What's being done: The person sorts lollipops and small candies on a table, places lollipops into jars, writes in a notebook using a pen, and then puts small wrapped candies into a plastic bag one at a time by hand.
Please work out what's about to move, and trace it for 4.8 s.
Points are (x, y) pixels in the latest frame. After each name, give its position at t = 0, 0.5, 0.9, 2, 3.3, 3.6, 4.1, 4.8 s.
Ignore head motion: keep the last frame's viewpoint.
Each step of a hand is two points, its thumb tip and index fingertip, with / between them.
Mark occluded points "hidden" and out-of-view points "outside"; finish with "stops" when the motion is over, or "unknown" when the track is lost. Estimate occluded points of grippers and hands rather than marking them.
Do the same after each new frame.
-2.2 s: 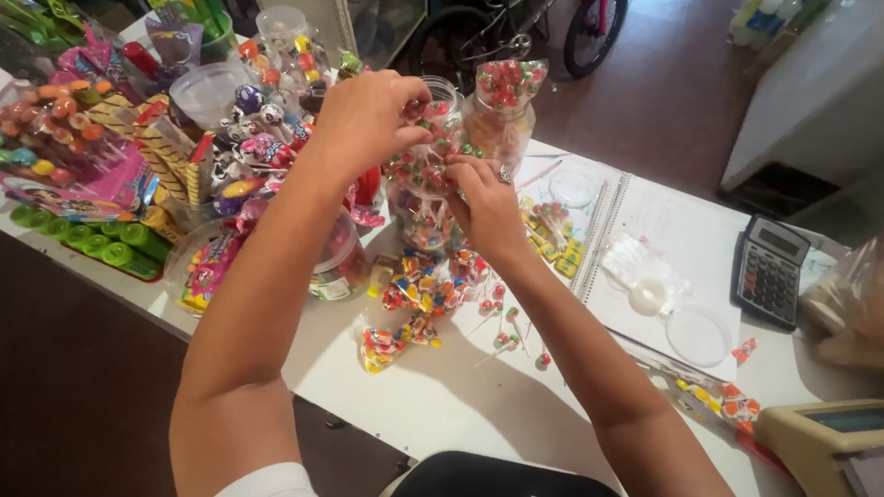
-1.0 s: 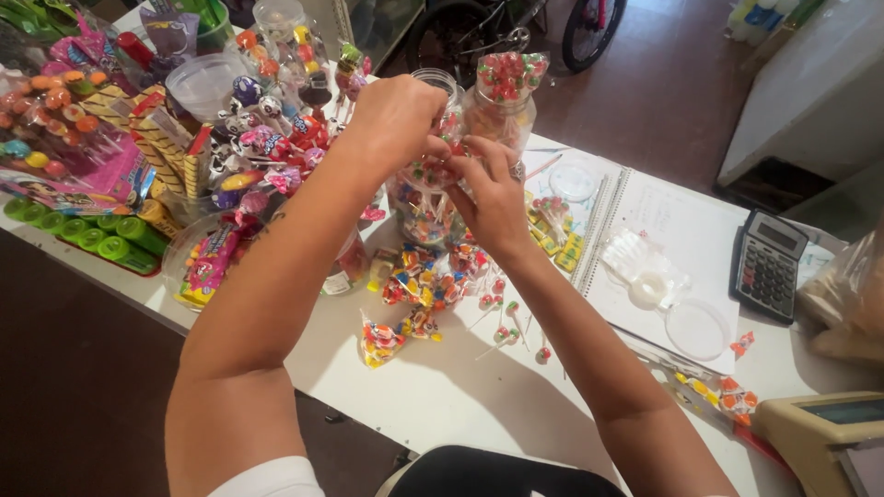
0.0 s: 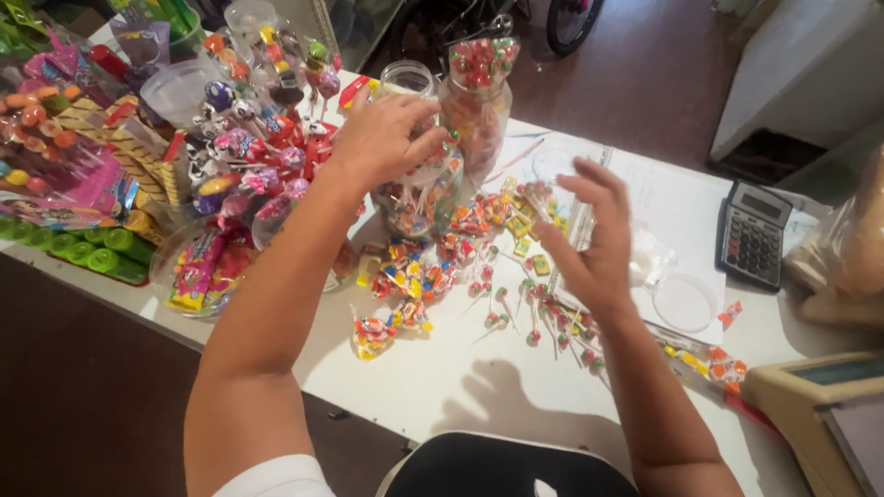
clear bag of red and green lollipops: (533, 196) (533, 196) (533, 196) (542, 199) (559, 194) (460, 161) (422, 97) (439, 111)
left hand: (447, 129)/(439, 108) (536, 245)/(508, 253) (678, 441)/(721, 247) (465, 184)/(469, 183) (565, 227)/(550, 151) (476, 181)/(448, 126) (429, 119)/(437, 54) (421, 119)/(460, 93)
right hand: (541, 220)/(557, 182) (681, 263)/(663, 267) (746, 411)/(738, 256) (556, 225)/(562, 222) (602, 228)/(610, 212) (692, 218)/(702, 196) (789, 246)/(802, 230) (786, 248)/(801, 233)

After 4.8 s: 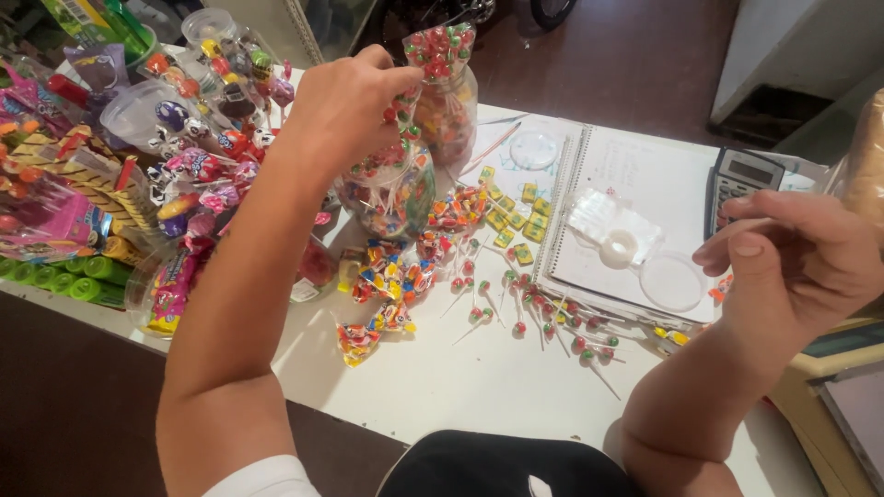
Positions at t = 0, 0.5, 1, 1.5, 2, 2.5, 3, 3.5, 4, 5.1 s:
clear bag of red and green lollipops: (399, 108) (382, 95) (378, 89) (407, 30) (419, 30) (417, 23) (435, 44) (433, 57) (432, 56) (431, 48)
left hand: (378, 119)/(414, 88) (391, 120)/(397, 79) (396, 111)/(387, 76) (422, 44)/(393, 23) (426, 48)/(408, 23) (424, 34)/(403, 9) (432, 35)/(407, 14) (429, 60)/(404, 28) (427, 54)/(413, 50) (682, 414)/(741, 258)
right hand: (748, 225)/(765, 206) (749, 224)/(759, 207) (746, 226)/(759, 203) (767, 223)/(773, 204) (775, 225)/(778, 205) (769, 224)/(774, 202) (769, 222)/(773, 201) (772, 221)/(776, 203) (762, 220)/(767, 201) (734, 340)/(839, 209)

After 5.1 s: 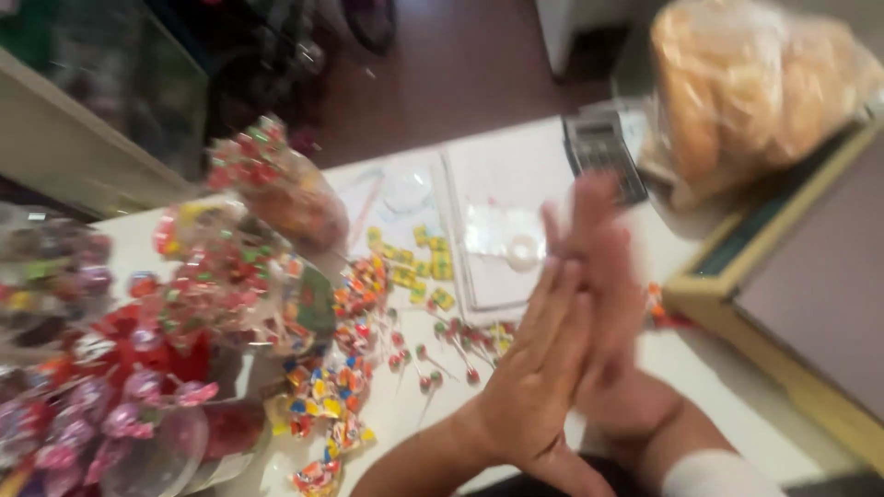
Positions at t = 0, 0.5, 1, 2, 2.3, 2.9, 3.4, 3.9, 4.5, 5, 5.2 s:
small clear plastic bag: hidden hidden hidden (475, 238) (476, 239) (444, 235) (455, 238) (454, 243) (462, 252) (471, 226) (470, 247)
left hand: outside/(583, 302) (270, 427)/(341, 360) outside (375, 295)/(396, 292) (353, 287)/(377, 283) (434, 241)/(435, 222) (440, 249)/(433, 247) (433, 247)/(429, 256) (446, 253)/(437, 267) (418, 242)/(413, 246) (431, 245)/(411, 253)
right hand: (617, 380)/(634, 223) (743, 315)/(820, 199) (538, 332)/(523, 318) (488, 244)/(480, 233) (487, 242)/(480, 233) (492, 208)/(489, 207) (466, 246)/(463, 212) (474, 229)/(469, 208) (473, 233)/(472, 192) (468, 234)/(488, 194) (513, 253)/(497, 268)

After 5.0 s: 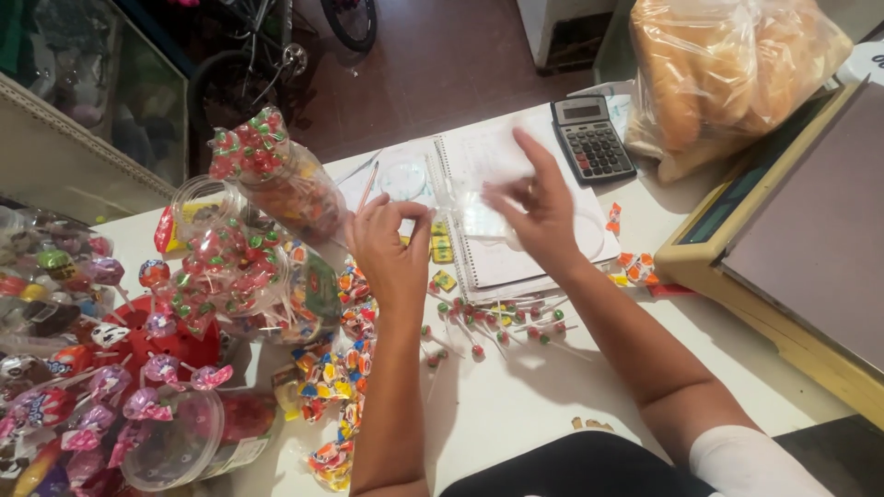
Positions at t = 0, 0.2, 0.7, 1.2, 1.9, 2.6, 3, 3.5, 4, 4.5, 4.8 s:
small clear plastic bag: (483, 186) (481, 210) (454, 200) (448, 203) (400, 232) (414, 235) (431, 241) (433, 245) (413, 239) (399, 241) (401, 241)
small round lollipop: hidden hidden hidden hidden hidden hidden hidden hidden (435, 318) (420, 321) (426, 286)
left hand: (429, 210)/(425, 213) (442, 211)/(423, 220) (451, 220)/(447, 208) (429, 217)/(421, 217) (389, 230)/(400, 220) (404, 240)/(413, 221) (434, 250)/(441, 227) (438, 258)/(443, 235) (410, 249)/(411, 221) (399, 248)/(397, 220) (400, 251)/(399, 221)
right hand: (480, 195)/(499, 154) (524, 212)/(507, 231) (453, 232)/(453, 202) (462, 218)/(464, 191) (426, 290)/(425, 288) (448, 256)/(446, 253) (445, 241)/(437, 235) (448, 241)/(436, 234) (442, 264)/(434, 260) (435, 328)/(432, 328) (438, 284)/(426, 287)

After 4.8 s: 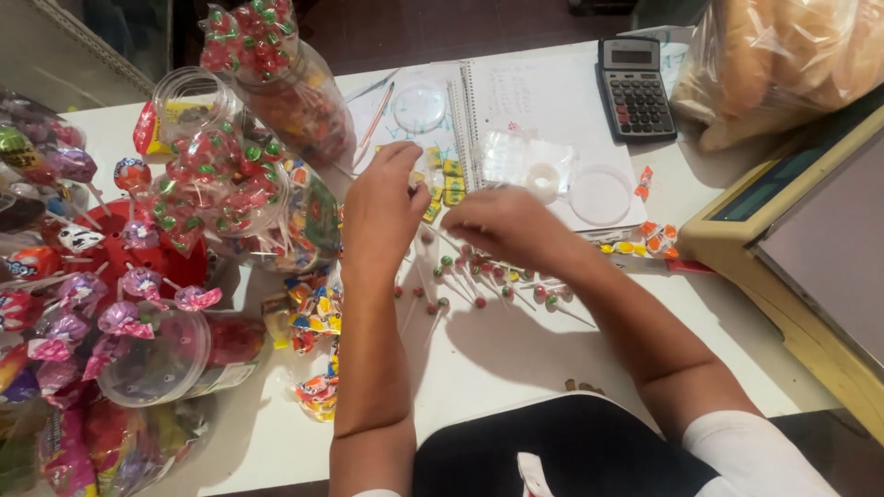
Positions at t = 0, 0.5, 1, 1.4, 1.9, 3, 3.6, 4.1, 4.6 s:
small clear plastic bag: (420, 174) (450, 179) (454, 189) (425, 176) (417, 178) (459, 191) (463, 196) (453, 193) (422, 180)
small round lollipop: (445, 228) (463, 182) (457, 185) hidden hidden hidden hidden hidden hidden
left hand: (417, 185)/(421, 151) (442, 200)/(450, 163) (457, 205)/(465, 170) (418, 192)/(424, 156) (417, 193)/(419, 155) (454, 209)/(463, 171) (465, 214)/(472, 179) (455, 207)/(463, 176) (422, 196)/(425, 159)
right hand: (456, 228)/(443, 228) (479, 188)/(465, 179) (467, 190)/(451, 186) (461, 227)/(456, 227) (452, 288)/(449, 278) (471, 203)/(460, 198) (477, 197)/(469, 191) (469, 195)/(464, 194) (475, 257)/(471, 246)

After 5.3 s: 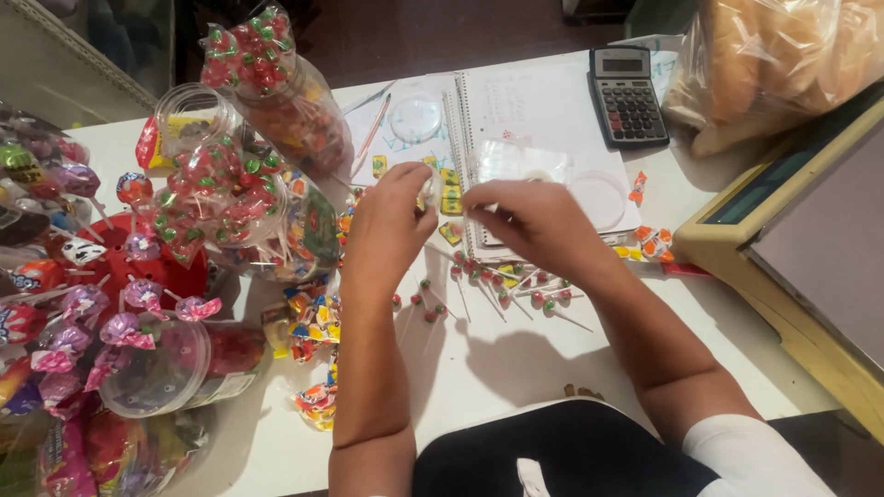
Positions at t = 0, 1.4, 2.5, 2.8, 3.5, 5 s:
small clear plastic bag: (428, 192) (451, 193) (452, 183) (414, 190) (428, 198) (417, 188)
left hand: (427, 208)/(432, 172) (453, 213)/(458, 174) (431, 202)/(445, 159) (407, 207)/(414, 167) (423, 208)/(436, 178) (413, 205)/(415, 172)
right hand: (480, 210)/(461, 202) (474, 205)/(463, 204) (466, 210)/(476, 192) (470, 271)/(461, 269) (472, 250)/(450, 255) (458, 238)/(452, 238)

